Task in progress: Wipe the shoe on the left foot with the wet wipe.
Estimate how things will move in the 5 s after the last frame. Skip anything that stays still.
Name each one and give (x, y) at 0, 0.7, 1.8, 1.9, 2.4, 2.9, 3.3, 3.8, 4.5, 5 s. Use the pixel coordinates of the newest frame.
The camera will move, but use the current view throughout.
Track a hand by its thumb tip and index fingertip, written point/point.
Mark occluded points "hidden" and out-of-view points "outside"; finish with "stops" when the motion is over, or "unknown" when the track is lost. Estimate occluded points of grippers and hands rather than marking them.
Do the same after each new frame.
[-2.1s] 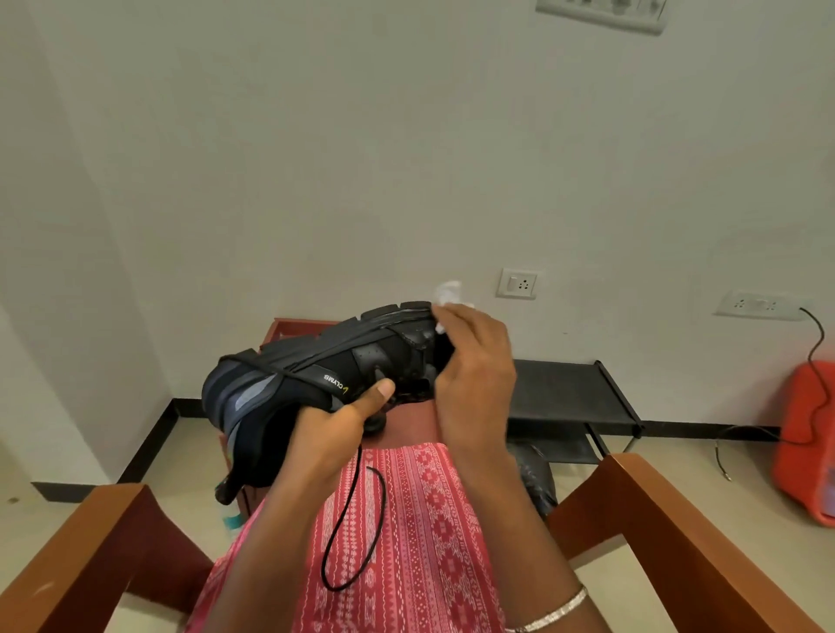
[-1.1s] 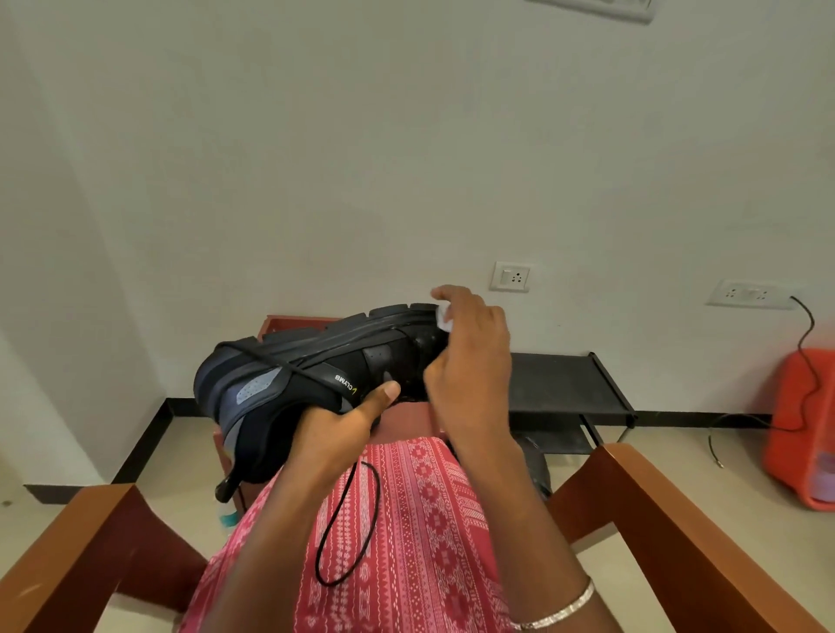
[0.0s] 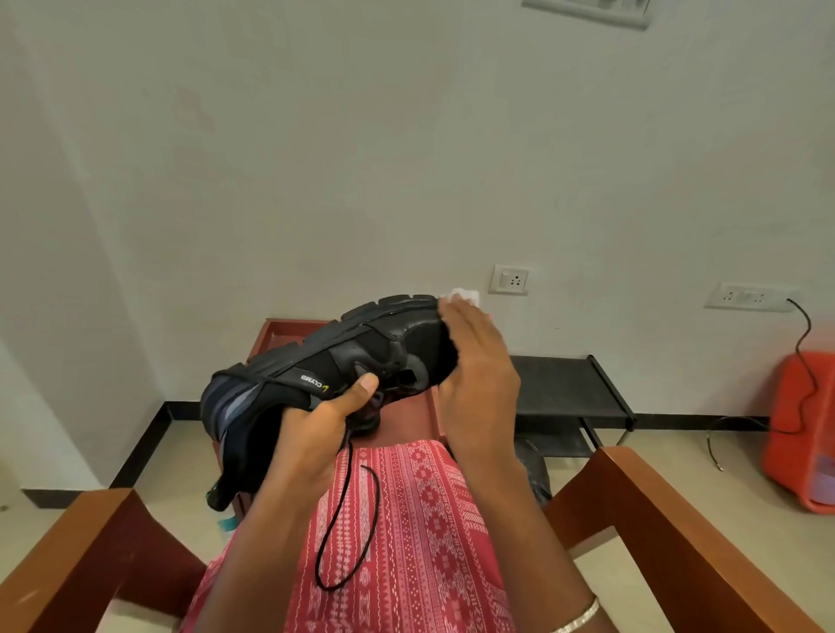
black and grey sneaker: (333, 368) (348, 372) (357, 376) (355, 379) (334, 373) (333, 372) (344, 371) (340, 372) (340, 382) (340, 386)
white wet wipe: (465, 298) (477, 287) (408, 328) (398, 332) (394, 353) (389, 351) (406, 324) (390, 324) (371, 345) (395, 342)
left hand: (376, 383)/(367, 362) (377, 383)/(375, 363) (403, 371)/(410, 365) (352, 347)/(400, 352) (359, 345)/(400, 355) (355, 345)/(397, 354) (370, 343)/(413, 353) (367, 347)/(407, 345) (356, 343)/(410, 355) (372, 355)/(403, 342)
right hand: (457, 361)/(452, 301) (465, 340)/(453, 287) (414, 382)/(391, 337) (404, 394)/(382, 345) (401, 429)/(378, 354) (393, 429)/(370, 354) (427, 379)/(417, 320) (415, 377)/(403, 324) (395, 365)/(378, 347) (411, 370)/(395, 345)

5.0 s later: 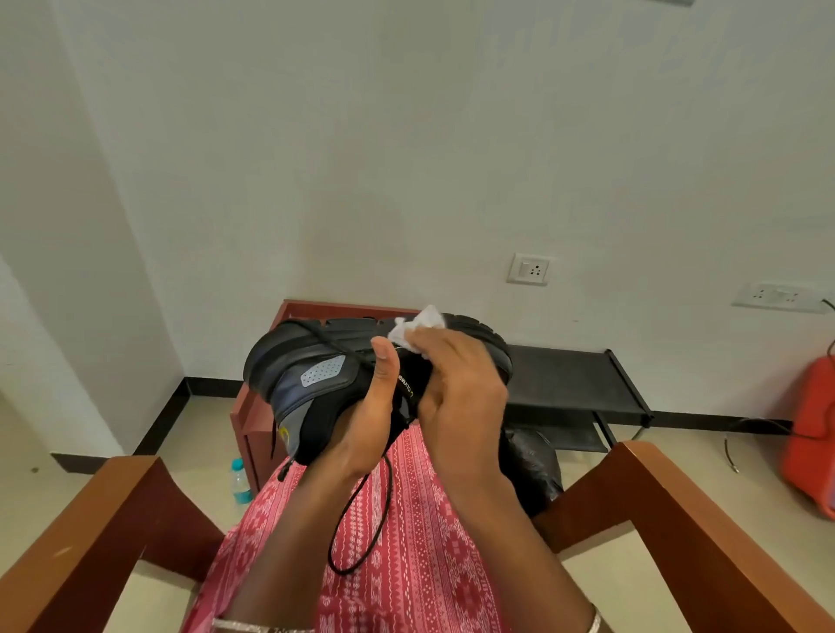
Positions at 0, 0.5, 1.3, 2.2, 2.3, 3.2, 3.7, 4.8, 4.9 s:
white wet wipe: (417, 325) (444, 317) (401, 311) (459, 328) (442, 331) (387, 339) (379, 351) (391, 342) (426, 340)
left hand: (397, 336)/(425, 326) (397, 343)/(434, 332) (423, 380)/(435, 339) (407, 371)/(425, 362) (419, 368)/(432, 349) (403, 355)/(414, 327) (412, 370)/(422, 343) (384, 352)/(423, 340) (380, 342)/(423, 333)
right hand: (432, 354)/(417, 328) (457, 354)/(449, 317) (393, 338)/(386, 328) (476, 344)/(469, 314) (455, 342)/(451, 316) (418, 342)/(405, 328) (390, 354)/(376, 344) (415, 369)/(392, 343) (441, 370)/(428, 335)

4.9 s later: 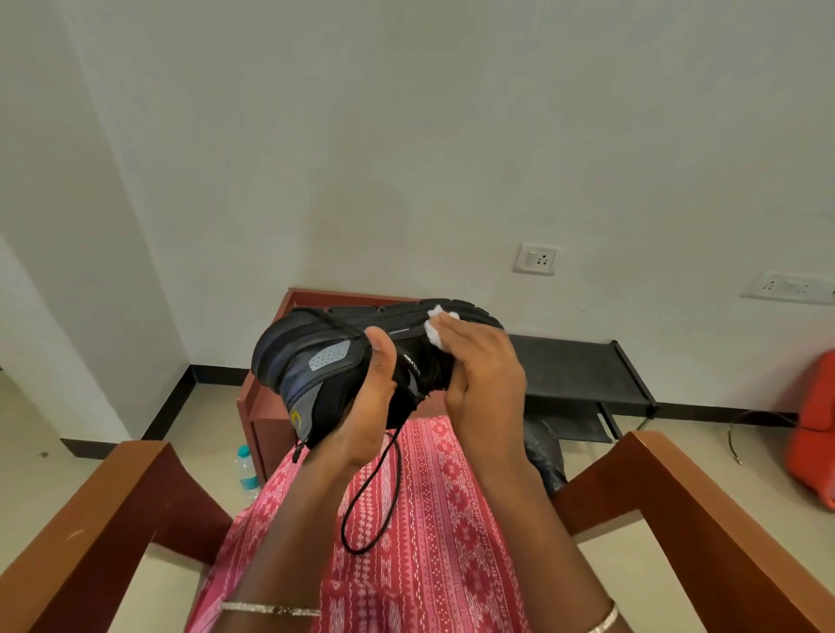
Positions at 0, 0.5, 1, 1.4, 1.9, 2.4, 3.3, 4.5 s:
black and grey sneaker: (360, 355) (360, 353) (376, 345) (371, 341) (385, 354) (390, 350) (345, 350) (365, 362)
white wet wipe: (436, 328) (425, 333) (424, 332) (392, 337) (397, 326) (420, 321) (381, 329) (382, 303)
left hand: (393, 328)/(433, 320) (391, 331)/(445, 326) (359, 328)/(440, 327) (351, 313)/(437, 341) (395, 328)/(436, 319) (392, 328)/(445, 321) (380, 325)/(424, 322) (416, 345)/(435, 318)
right hand: (451, 357)/(438, 322) (440, 390)/(429, 329) (428, 396)/(425, 323) (418, 393)/(402, 326) (432, 368)/(401, 315) (449, 358)/(422, 311) (422, 383)/(390, 322) (400, 342)/(366, 308)

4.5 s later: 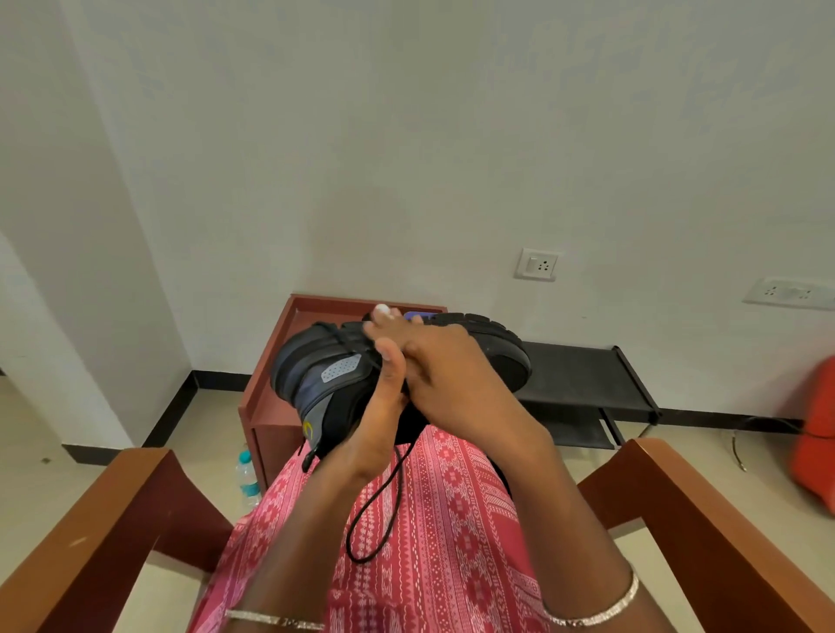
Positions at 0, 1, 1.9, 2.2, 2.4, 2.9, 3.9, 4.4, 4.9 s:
black and grey sneaker: (365, 371) (379, 361) (388, 355) (388, 355) (396, 343) (394, 332) (394, 310) (383, 302) (383, 312)
white wet wipe: (382, 311) (398, 336) (499, 295) (475, 351) (437, 372) (451, 338) (376, 362) (375, 358) (410, 335)
left hand: (415, 354)/(435, 326) (354, 333)/(443, 354) (361, 310)/(422, 313) (371, 317)/(413, 325) (379, 345)/(403, 337) (411, 398)/(427, 359) (366, 319)/(418, 336) (356, 315)/(408, 328) (346, 317)/(415, 322)
right hand: (400, 350)/(367, 316) (423, 396)/(402, 357) (491, 350)/(498, 310) (458, 400)/(459, 361) (427, 404)/(428, 376) (461, 342)/(463, 330) (391, 358)/(385, 341) (399, 366)/(382, 350) (421, 335)/(421, 327)

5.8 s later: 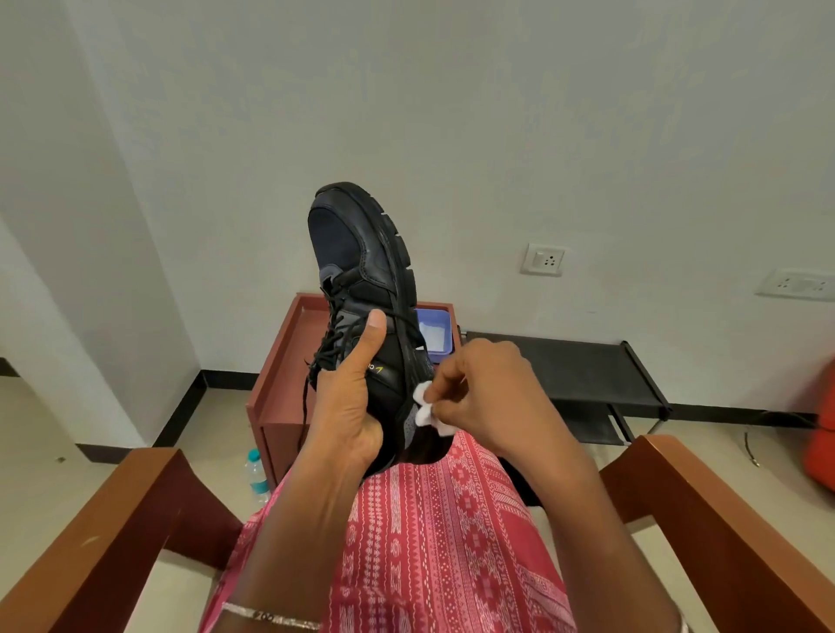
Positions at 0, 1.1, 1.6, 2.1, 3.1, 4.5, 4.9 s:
black and grey sneaker: (369, 311) (371, 313) (382, 310) (373, 310) (359, 323) (360, 328) (354, 338)
white wet wipe: (428, 409) (419, 347) (431, 354) (426, 373) (371, 363) (392, 388) (401, 381)
left hand: (389, 320)/(395, 316) (392, 318)/(406, 314) (400, 320)/(413, 317) (378, 313)/(402, 320) (340, 318)/(382, 313) (344, 314)/(412, 330) (395, 328)/(418, 339)
right hand: (429, 400)/(422, 390) (424, 344)/(419, 341) (435, 349)/(425, 341) (429, 369)/(421, 362) (390, 364)/(377, 348) (413, 402)/(394, 380) (419, 394)/(405, 371)

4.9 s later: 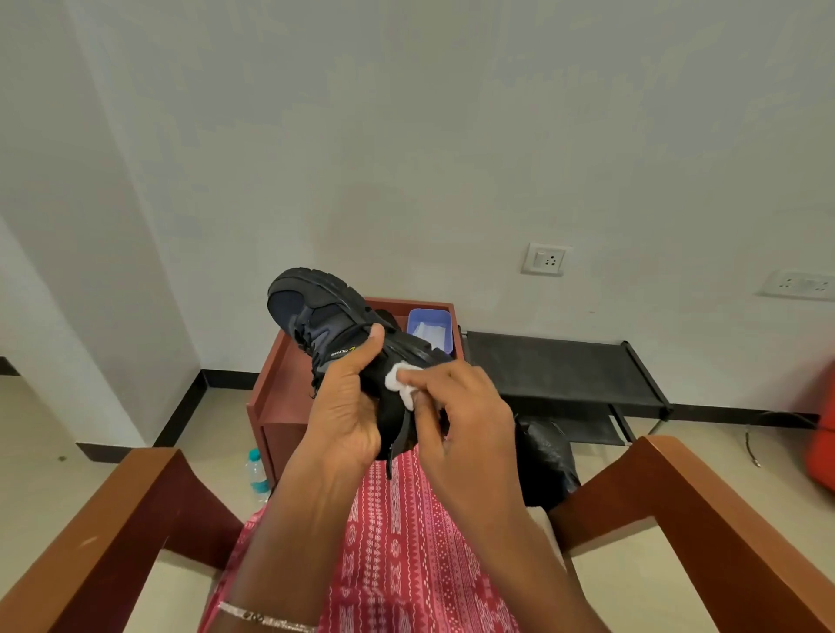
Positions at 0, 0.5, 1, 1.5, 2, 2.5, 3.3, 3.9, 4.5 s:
black and grey sneaker: (354, 338) (334, 356) (336, 347) (328, 340) (318, 339) (327, 335) (322, 328) (324, 325) (315, 334)
white wet wipe: (401, 381) (379, 338) (425, 375) (435, 380) (407, 360) (393, 348) (393, 340) (390, 335) (408, 346)
left hand: (395, 328)/(418, 340) (360, 318)/(405, 330) (359, 314)/(395, 338) (352, 310)/(384, 327) (346, 314)/(387, 331) (371, 319)/(396, 335) (368, 320)/(384, 326) (371, 322)/(392, 325) (347, 310)/(399, 324)
right hand: (419, 395)/(405, 371) (386, 328)/(372, 324) (440, 361)/(419, 355) (463, 383)/(439, 375) (435, 368)/(411, 351) (404, 351)/(387, 338) (389, 330)/(377, 326) (398, 334)/(384, 326) (421, 367)/(408, 339)

